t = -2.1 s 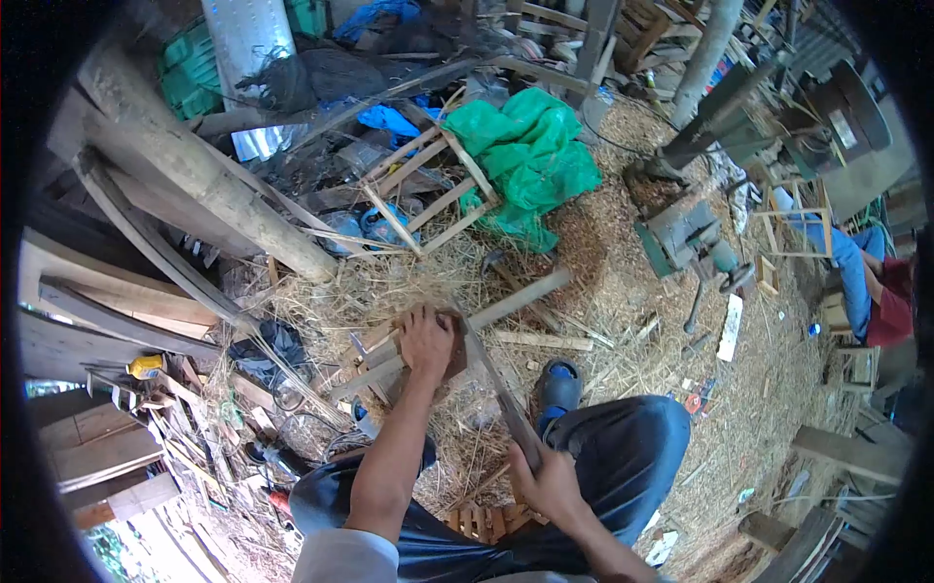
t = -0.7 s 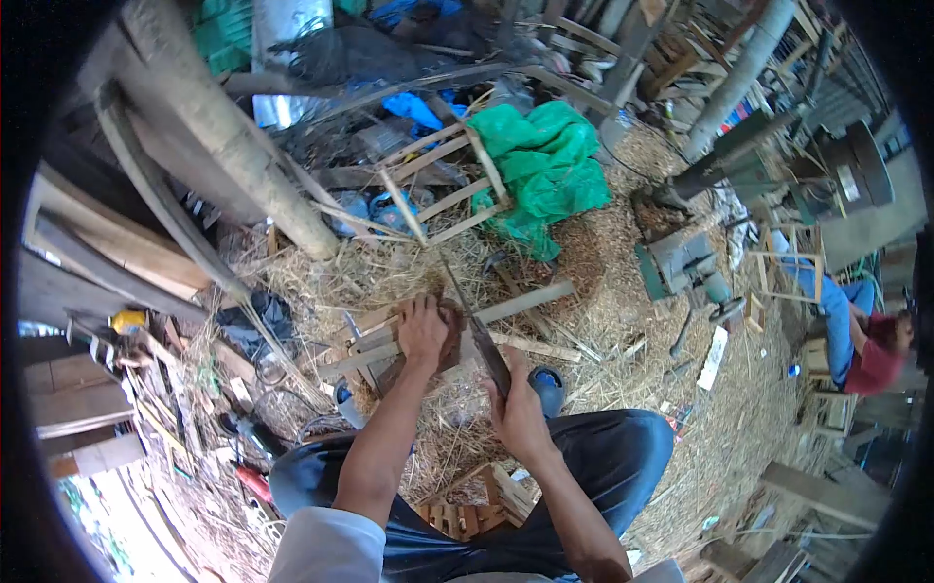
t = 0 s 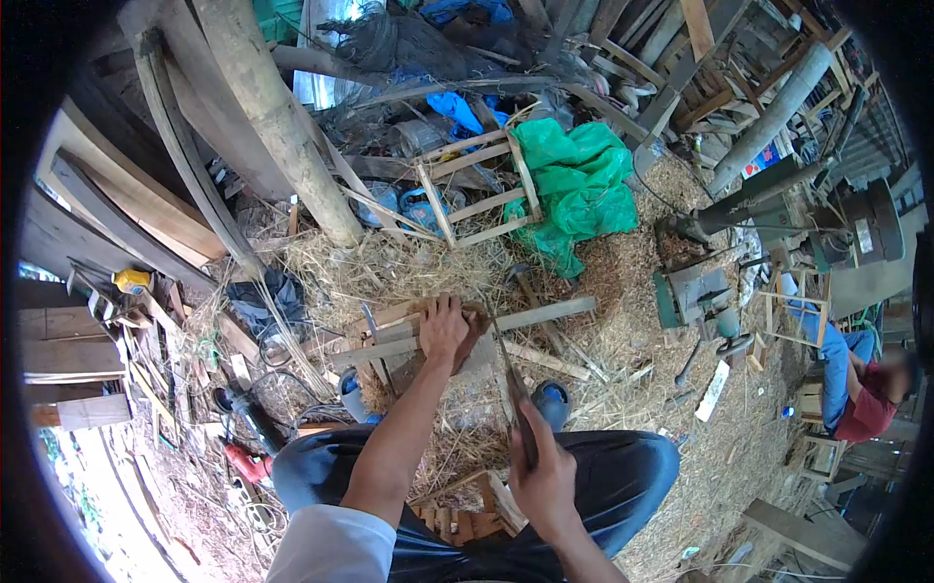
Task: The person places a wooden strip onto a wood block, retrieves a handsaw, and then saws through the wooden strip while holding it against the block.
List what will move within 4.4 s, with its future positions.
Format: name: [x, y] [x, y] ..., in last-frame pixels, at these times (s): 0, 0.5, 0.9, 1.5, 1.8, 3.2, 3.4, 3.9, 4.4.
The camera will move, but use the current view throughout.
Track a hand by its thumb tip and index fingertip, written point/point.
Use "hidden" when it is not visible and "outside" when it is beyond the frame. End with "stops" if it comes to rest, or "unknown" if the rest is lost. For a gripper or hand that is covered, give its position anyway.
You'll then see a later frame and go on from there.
handsaw with dark handle: [512, 382] [513, 365] [528, 398] [517, 341] [522, 377] [504, 335] [515, 375] [521, 395] [522, 388]
right hand: [511, 423]/[522, 389] [514, 418]/[526, 386] [523, 455]/[537, 423] [513, 408]/[526, 379] [520, 440]/[533, 412] [501, 395]/[513, 362] [514, 429]/[522, 399] [520, 452]/[530, 422] [514, 452]/[522, 420]

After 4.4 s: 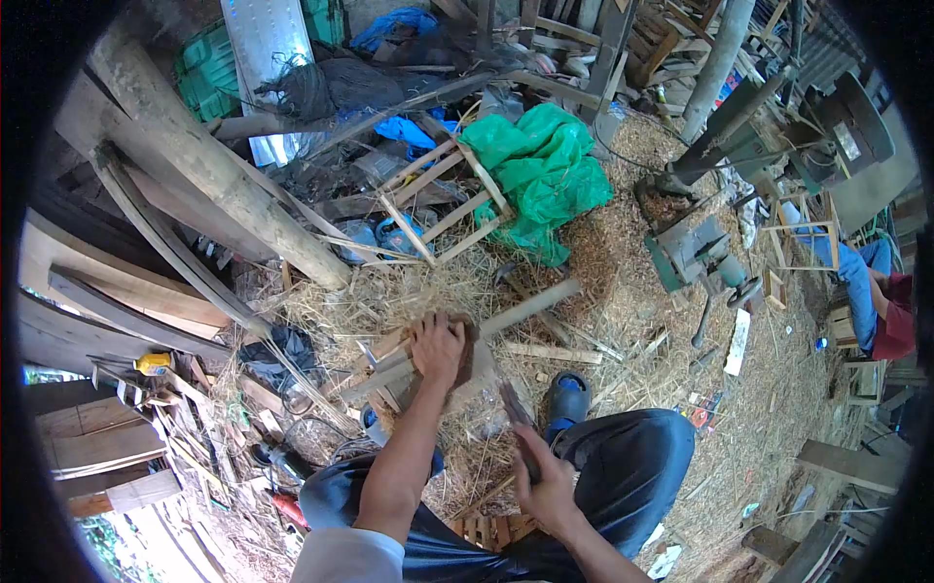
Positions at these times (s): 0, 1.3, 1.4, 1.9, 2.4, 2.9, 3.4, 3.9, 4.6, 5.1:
handsaw with dark handle: [506, 394] [504, 394] [480, 347] [468, 324] [472, 325] [491, 356] [502, 374] [512, 398] [471, 327] [468, 331]
right hand: [512, 457]/[511, 425] [510, 436]/[511, 406] [493, 399]/[494, 368] [486, 382]/[487, 353] [486, 381]/[485, 354] [500, 404]/[500, 371] [508, 420]/[510, 390] [519, 452]/[521, 418] [488, 383]/[489, 354] [481, 387]/[483, 357]

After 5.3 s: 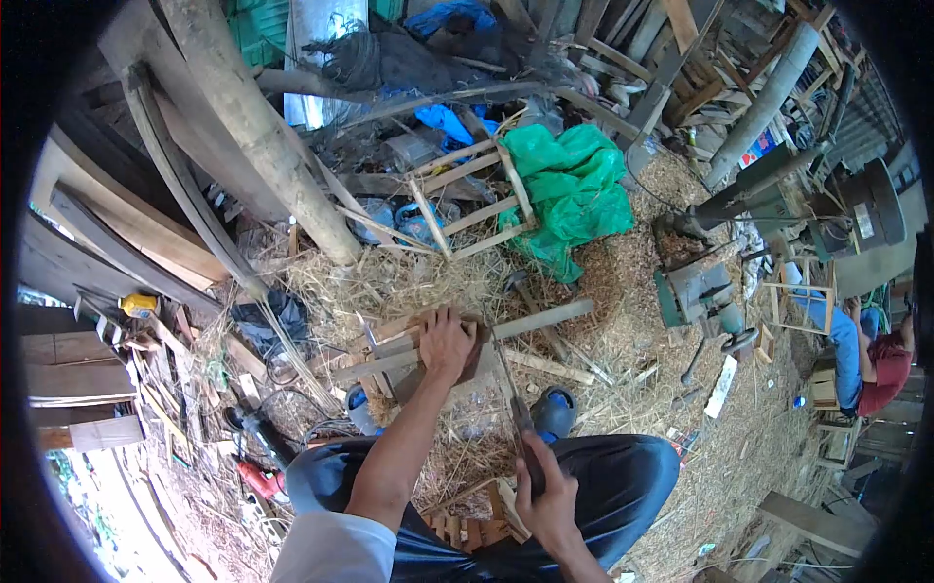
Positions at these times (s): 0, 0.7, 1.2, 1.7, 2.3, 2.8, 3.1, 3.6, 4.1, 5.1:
handsaw with dark handle: [517, 408] [485, 323] [498, 346] [501, 334] [500, 349] [524, 389] [504, 386] [493, 375] [498, 378] [483, 349]
right hand: [516, 447]/[523, 416] [490, 365]/[494, 337] [494, 392]/[503, 365] [503, 387]/[508, 359] [503, 398]/[509, 369] [536, 448]/[542, 414] [505, 425]/[515, 389] [502, 414]/[509, 381] [510, 417]/[516, 388] [494, 383]/[497, 353]

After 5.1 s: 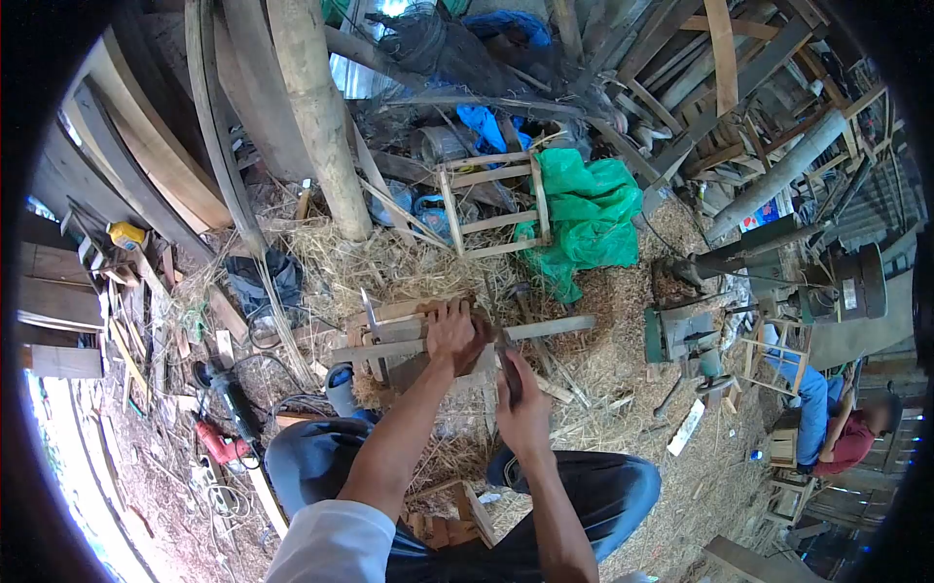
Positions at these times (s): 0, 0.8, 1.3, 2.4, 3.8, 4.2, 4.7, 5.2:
handsaw with dark handle: [502, 345] [509, 351] [523, 370] [563, 394] [498, 345] [507, 362] [503, 369] [503, 347]
left hand: [472, 322]/[463, 306] [475, 327]/[463, 311] [477, 321]/[462, 302] [476, 339]/[486, 324] [478, 345]/[471, 304] stops
right hand: [507, 380]/[516, 352] [513, 380]/[522, 355] [532, 404]/[541, 378] [585, 430]/[592, 418] [498, 413]/[502, 418] [500, 419]/[501, 436] [499, 418]/[503, 437] [497, 401]/[502, 423]

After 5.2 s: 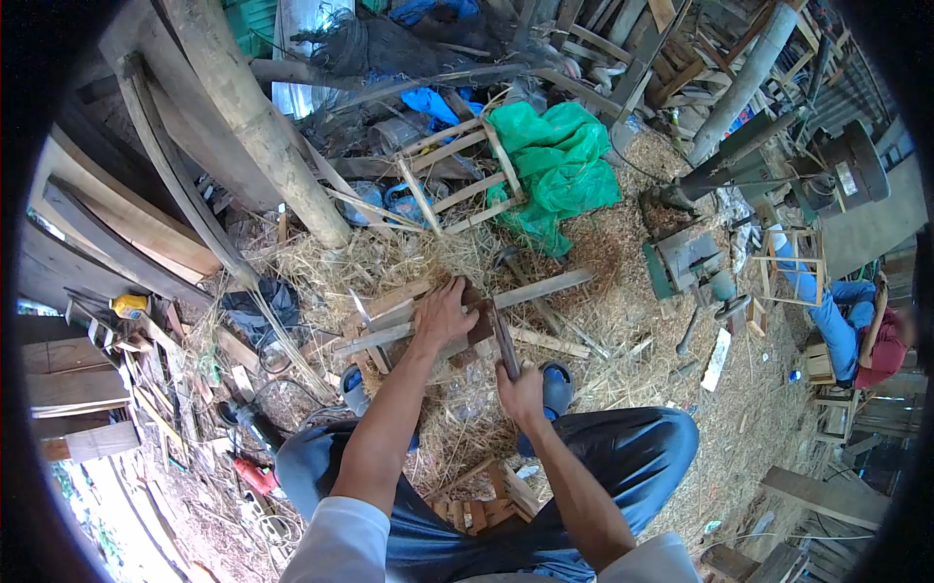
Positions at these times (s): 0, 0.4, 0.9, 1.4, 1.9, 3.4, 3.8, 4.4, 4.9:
handsaw with dark handle: [493, 312] [497, 328] [516, 355] [504, 345] [497, 323] [518, 345] [501, 341] [496, 321] [508, 365]
right hand: [499, 368]/[511, 389] [499, 376]/[513, 396] [521, 399]/[532, 410] [513, 392]/[525, 405] [509, 376]/[520, 383] [515, 389]/[519, 401] [510, 406]/[517, 410] [506, 391]/[512, 396] [514, 419]/[521, 427]

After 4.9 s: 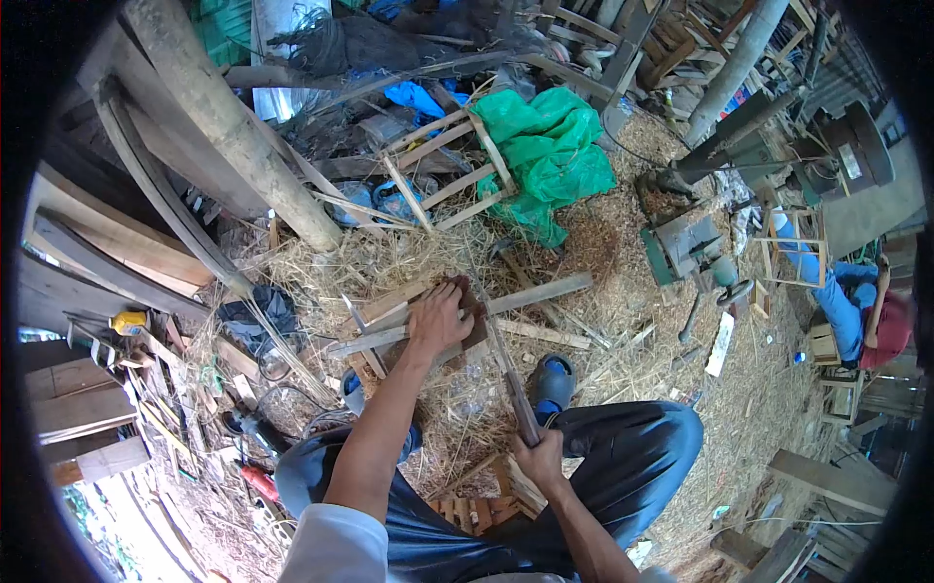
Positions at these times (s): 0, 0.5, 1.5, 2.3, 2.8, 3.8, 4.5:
handsaw with dark handle: [505, 364] [495, 328] [499, 347] [497, 341] [506, 375] [492, 319] [527, 331]
left hand: [466, 315]/[454, 287] [469, 315]/[457, 288] [461, 316]/[454, 283] [461, 316]/[454, 283] [463, 315]/[455, 285] [464, 306]/[452, 280] [473, 326]/[469, 303]
right hand: [513, 420]/[520, 427] [509, 398]/[518, 410] [499, 399]/[510, 407] [500, 403]/[512, 406] [504, 429]/[516, 430] [497, 373]/[504, 377] [540, 389]/[552, 394]

